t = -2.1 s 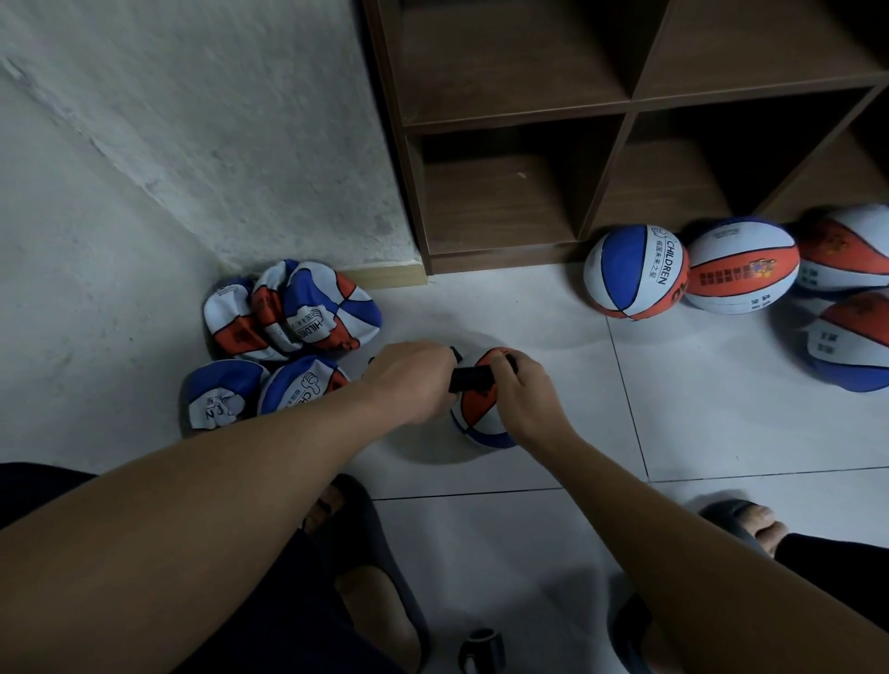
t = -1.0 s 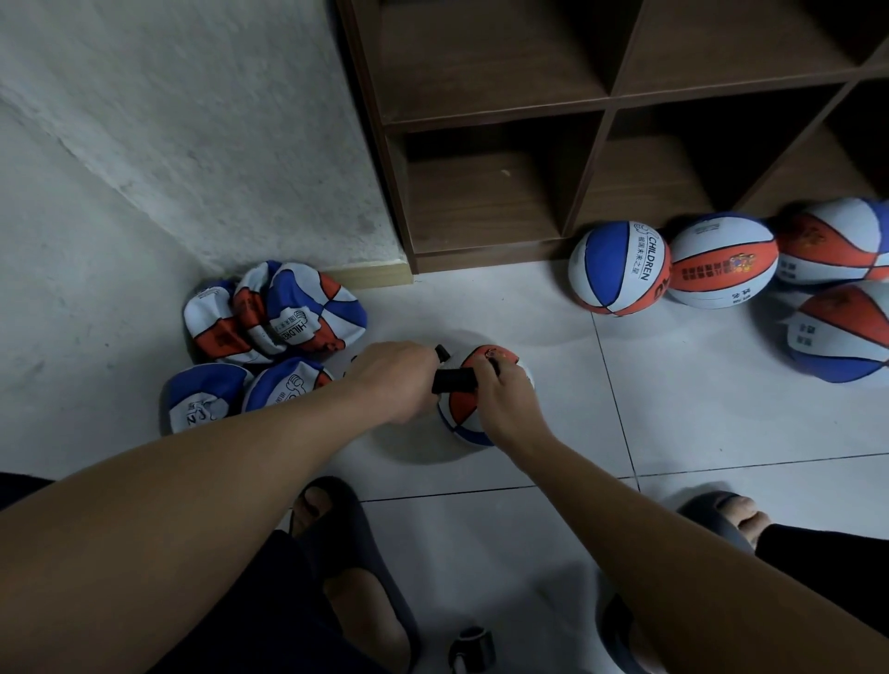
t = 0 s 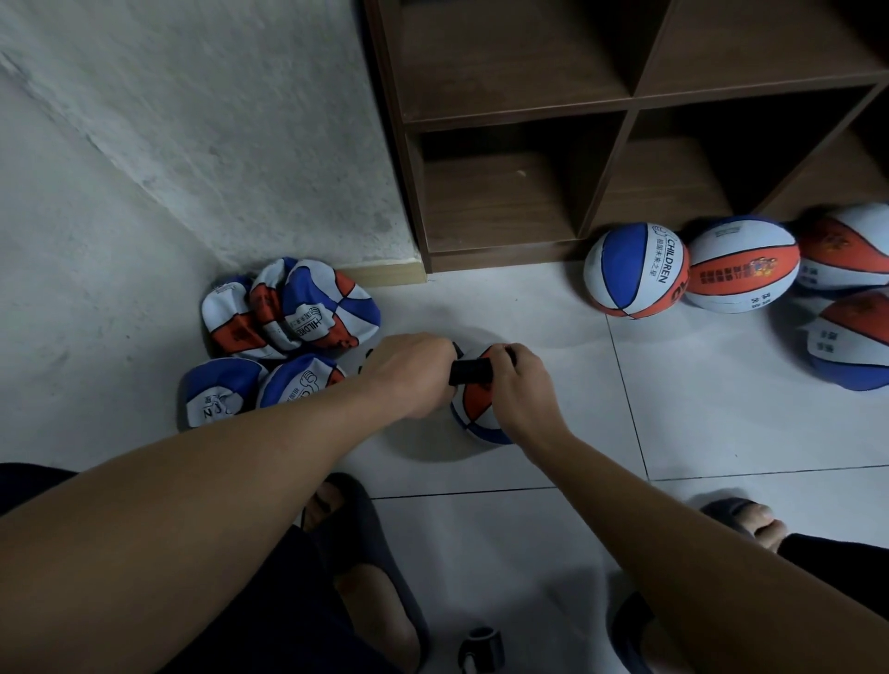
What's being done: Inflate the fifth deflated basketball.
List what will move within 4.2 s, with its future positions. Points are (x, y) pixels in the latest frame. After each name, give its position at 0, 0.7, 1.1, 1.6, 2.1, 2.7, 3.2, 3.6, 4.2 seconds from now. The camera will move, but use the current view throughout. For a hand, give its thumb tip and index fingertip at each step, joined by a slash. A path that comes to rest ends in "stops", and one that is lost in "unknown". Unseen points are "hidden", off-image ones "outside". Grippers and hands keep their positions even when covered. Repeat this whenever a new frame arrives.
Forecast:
left hand: (441, 377)/(438, 380) (431, 374)/(424, 376) (443, 380)/(434, 380) (438, 382)/(421, 387) (445, 384)/(436, 383) (438, 383)/(418, 386) (447, 371)/(439, 378) (450, 385)/(436, 387) (439, 378)/(431, 376)
right hand: (500, 350)/(486, 370) (541, 354)/(530, 371) (499, 356)/(489, 373) (572, 342)/(569, 363) (504, 356)/(495, 371) (569, 346)/(569, 369) (506, 338)/(495, 361) (505, 345)/(496, 369) (520, 346)/(507, 368)

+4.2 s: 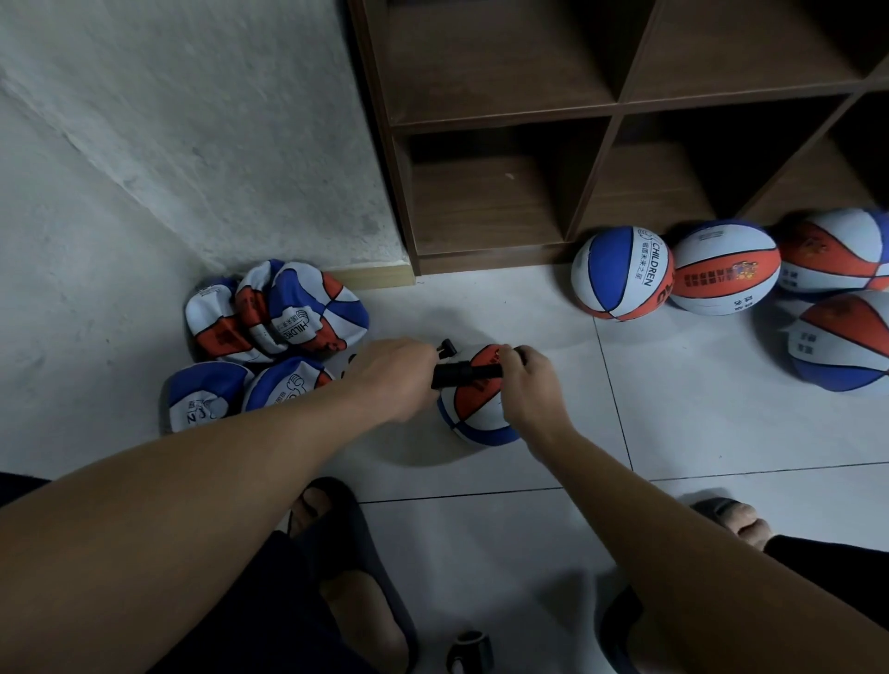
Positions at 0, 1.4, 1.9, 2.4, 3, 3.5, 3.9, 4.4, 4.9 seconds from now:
right hand: (507, 348)/(494, 371) (492, 365)/(476, 371) (555, 361)/(551, 373) (491, 356)/(478, 384) (553, 347)/(546, 367) (490, 356)/(474, 376) (489, 353)/(478, 371) (540, 358)/(530, 376) (487, 349)/(473, 364)

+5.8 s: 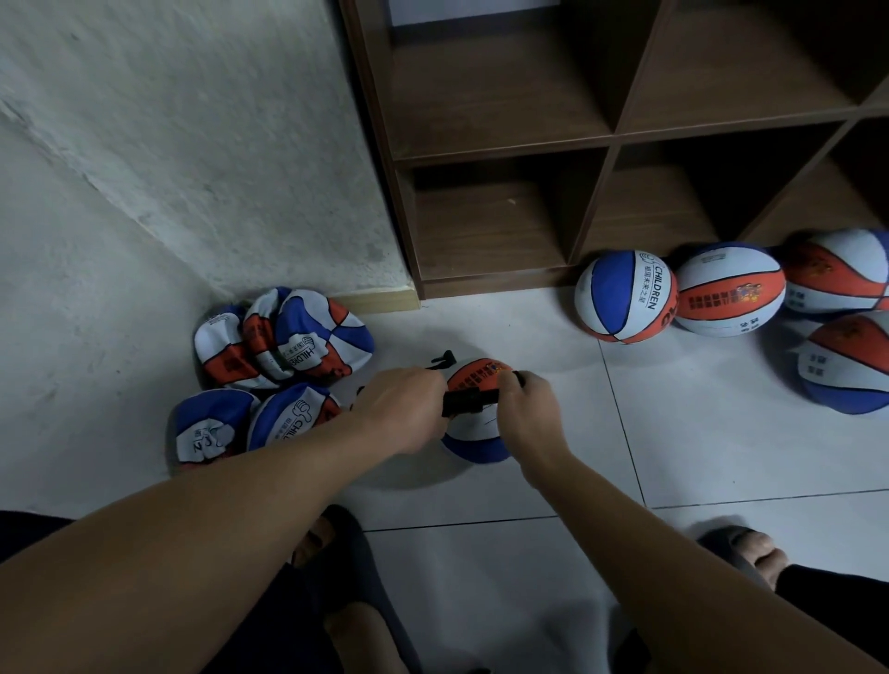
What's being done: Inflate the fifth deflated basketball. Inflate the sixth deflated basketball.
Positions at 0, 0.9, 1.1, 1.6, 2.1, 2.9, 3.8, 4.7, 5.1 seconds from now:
black hand pump: (447, 403) (449, 401) (448, 405) (445, 400) (446, 400) (406, 378) (442, 362) (311, 241) (262, 252)
red, white and blue basketball: (483, 413) (483, 413) (483, 413) (483, 413) (483, 413) (480, 425) (475, 455) (523, 303) (530, 305)
left hand: (441, 408)/(425, 412) (436, 411)/(416, 414) (441, 412)/(427, 416) (443, 409)/(420, 414) (446, 407)/(423, 411) (419, 391)/(391, 407) (446, 382)/(429, 382) (339, 271)/(307, 279) (285, 280)/(253, 283)
right hand: (509, 377)/(496, 398) (542, 378)/(539, 398) (511, 382)/(504, 407) (516, 371)/(513, 396) (519, 376)/(515, 403) (466, 397)/(493, 363) (454, 491)/(485, 398) (495, 329)/(545, 259) (452, 327)/(463, 265)

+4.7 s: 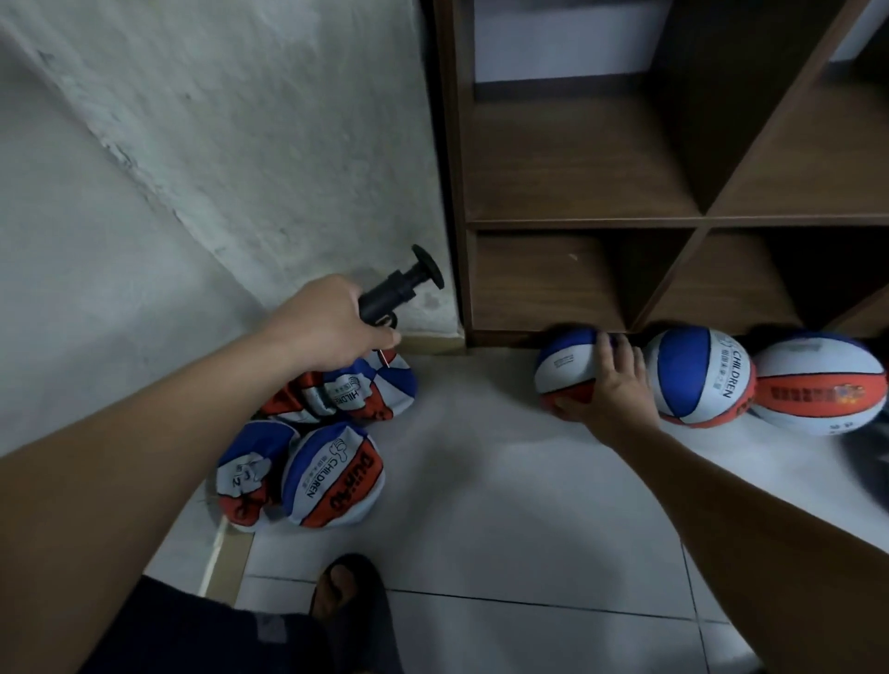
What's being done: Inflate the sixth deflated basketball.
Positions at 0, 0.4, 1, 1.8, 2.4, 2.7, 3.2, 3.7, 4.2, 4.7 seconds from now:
black hand pump: (378, 302) (328, 307) (255, 314) (428, 328) (475, 360) (479, 349) (476, 346) (478, 341) (489, 357) (491, 366)
crumpled red, white and blue basketball: (371, 382) (371, 382) (366, 379) (467, 460) (504, 472) (513, 462) (510, 458) (514, 453) (524, 454) (530, 459)
left hand: (401, 335)/(368, 339) (346, 336)/(315, 336) (270, 337)/(242, 340) (434, 354)/(420, 362) (489, 379)/(469, 399) (497, 370)/(482, 382) (491, 368)/(480, 377) (493, 362)/(485, 376) (512, 375)/(490, 394) (510, 383)/(498, 402)
right hand: (547, 399)/(609, 331) (503, 390)/(521, 328) (374, 375)/(355, 324) (439, 457)/(465, 415) (480, 442)/(515, 438) (488, 431)/(526, 430) (488, 425)/(523, 424) (493, 422)/(531, 423) (489, 420)/(530, 425) (487, 414)/(530, 425)

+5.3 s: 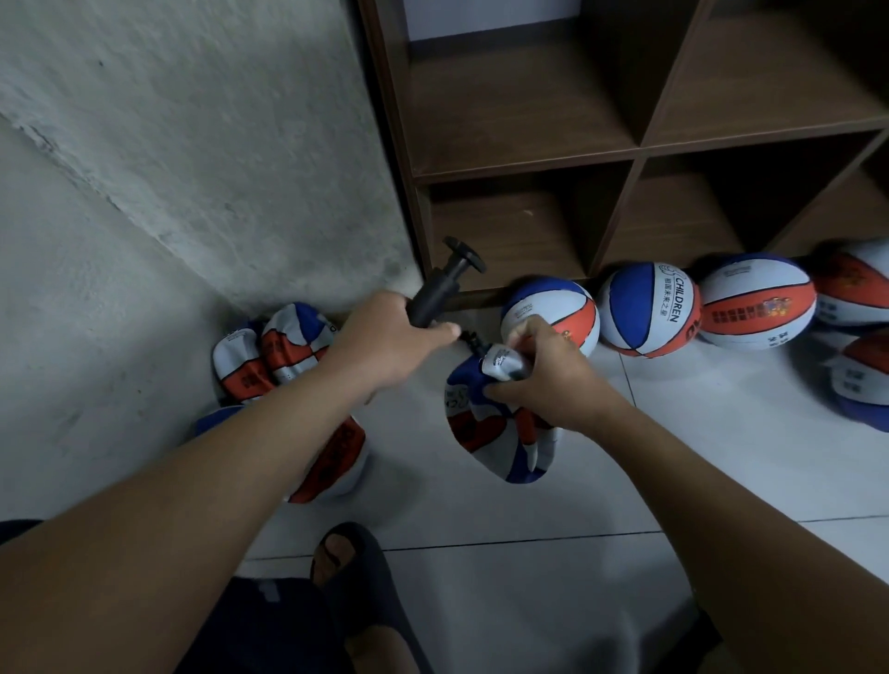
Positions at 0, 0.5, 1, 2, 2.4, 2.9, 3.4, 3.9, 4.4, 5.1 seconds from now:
black hand pump: (426, 302) (441, 401) (458, 414) (461, 416) (455, 418) (462, 419) (457, 419) (467, 414) (462, 417) (466, 403)
crumpled red, white and blue basketball: (501, 416) (497, 494) (491, 478) stops
left hand: (461, 325)/(429, 339) (450, 425)/(420, 424) (468, 435)/(446, 432) (468, 430)/(449, 433) (458, 433)/(433, 439) (464, 430)/(445, 438) (465, 436)/(446, 438) (465, 426)/(448, 431) (470, 431)/(454, 431) (476, 413)/(458, 416)
right hand: (486, 393)/(510, 348) (489, 452)/(477, 426) (491, 381)/(499, 410) (514, 377)/(510, 414) (529, 374)/(535, 407) (540, 390)/(536, 416) (519, 390)/(519, 417) (559, 393)/(551, 412) (513, 394)/(511, 419) (534, 367)/(526, 389)

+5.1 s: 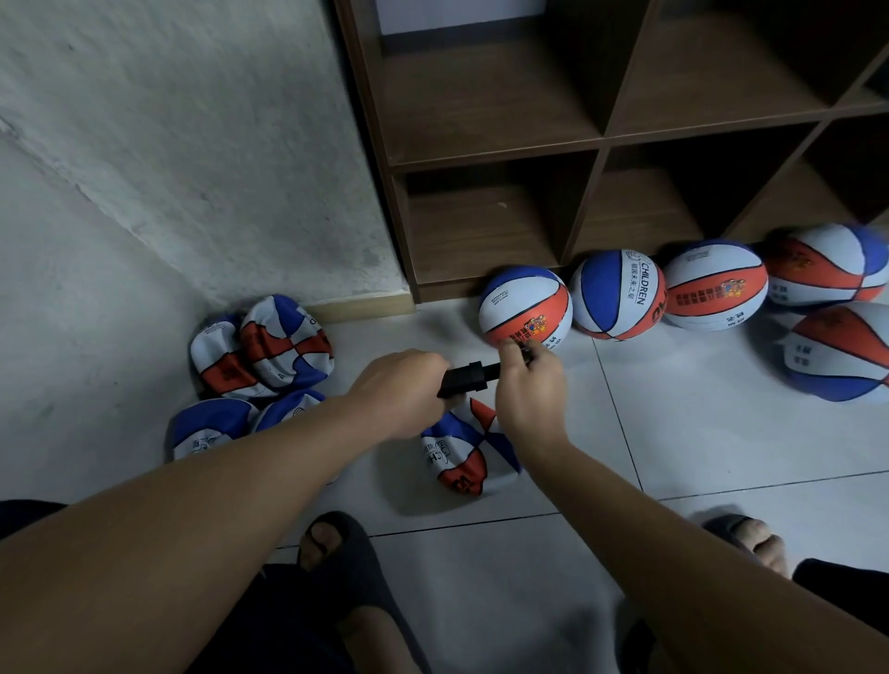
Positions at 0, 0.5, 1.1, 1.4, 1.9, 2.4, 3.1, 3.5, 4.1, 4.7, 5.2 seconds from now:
left hand: (456, 392)/(439, 395) (443, 392)/(421, 397) (454, 396)/(433, 400) (451, 402)/(430, 404) (444, 389)/(422, 400) (448, 406)/(434, 405) (446, 402)/(432, 404) (445, 403)/(434, 407) (442, 395)/(423, 404) (446, 395)/(428, 399) (444, 394)/(422, 396)
right hand: (510, 345)/(502, 366) (531, 341)/(525, 357) (499, 347)/(493, 372) (485, 352)/(481, 381) (551, 351)/(543, 373) (487, 361)/(480, 388) (529, 372)/(524, 394) (490, 367)/(483, 393) (538, 351)/(534, 377) (494, 347)/(487, 372) (532, 354)/(528, 376)

